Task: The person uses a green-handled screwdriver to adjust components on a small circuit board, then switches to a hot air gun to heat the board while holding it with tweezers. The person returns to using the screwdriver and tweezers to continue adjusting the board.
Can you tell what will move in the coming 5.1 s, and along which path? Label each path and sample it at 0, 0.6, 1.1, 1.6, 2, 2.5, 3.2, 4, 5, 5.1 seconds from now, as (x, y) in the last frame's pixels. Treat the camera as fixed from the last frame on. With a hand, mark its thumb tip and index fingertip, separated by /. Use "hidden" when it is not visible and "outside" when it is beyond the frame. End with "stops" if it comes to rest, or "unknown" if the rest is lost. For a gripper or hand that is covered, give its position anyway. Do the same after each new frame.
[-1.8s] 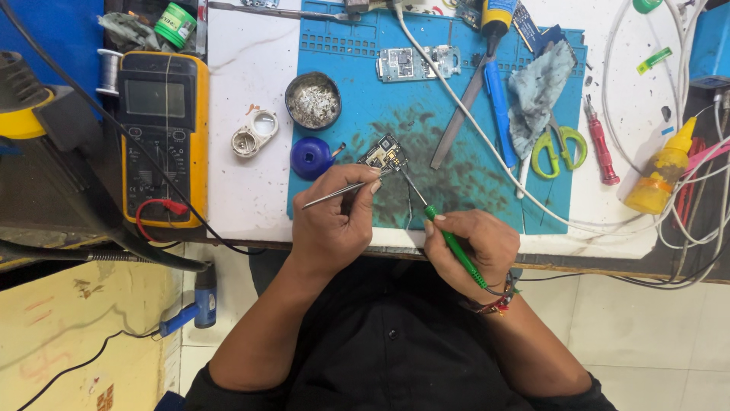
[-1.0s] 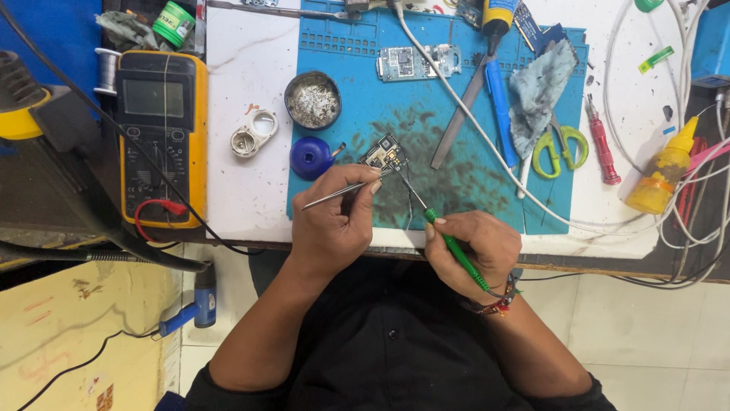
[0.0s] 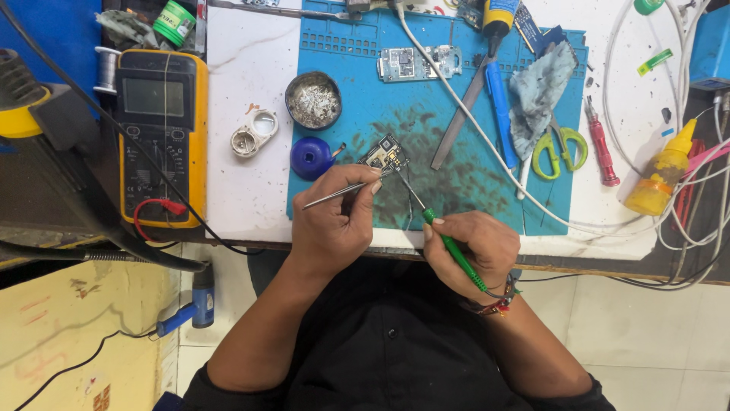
metal tweezers: (344, 190) (344, 191) (345, 190) (343, 189) (246, 140) (268, 135) (300, 180) (351, 190) stops
left hand: (374, 182)/(371, 173) (373, 182)/(370, 174) (374, 182)/(370, 173) (371, 182)/(368, 173) (292, 124)/(285, 120) (301, 119)/(298, 115) (347, 162)/(340, 156) (378, 181)/(374, 173) stops

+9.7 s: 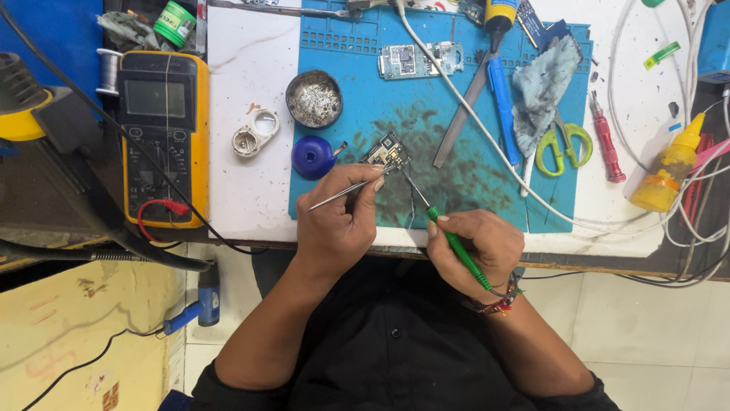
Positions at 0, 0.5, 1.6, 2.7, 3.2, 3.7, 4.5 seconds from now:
green-handled screwdriver-like tool: (449, 237) (447, 238) (470, 235) (418, 195) (447, 225) (441, 225) (441, 224)
metal tweezers: (349, 189) (350, 190) (320, 188) (318, 190) (335, 183) stops
small dark circuit board: (382, 157) (383, 158) (385, 161) (380, 171) (386, 176) stops
right hand: (432, 223)/(443, 220) (432, 223)/(443, 220) (447, 218)/(451, 207) (389, 203)/(401, 168) (436, 214)/(439, 203) (426, 212)/(434, 207) (425, 212)/(434, 206)

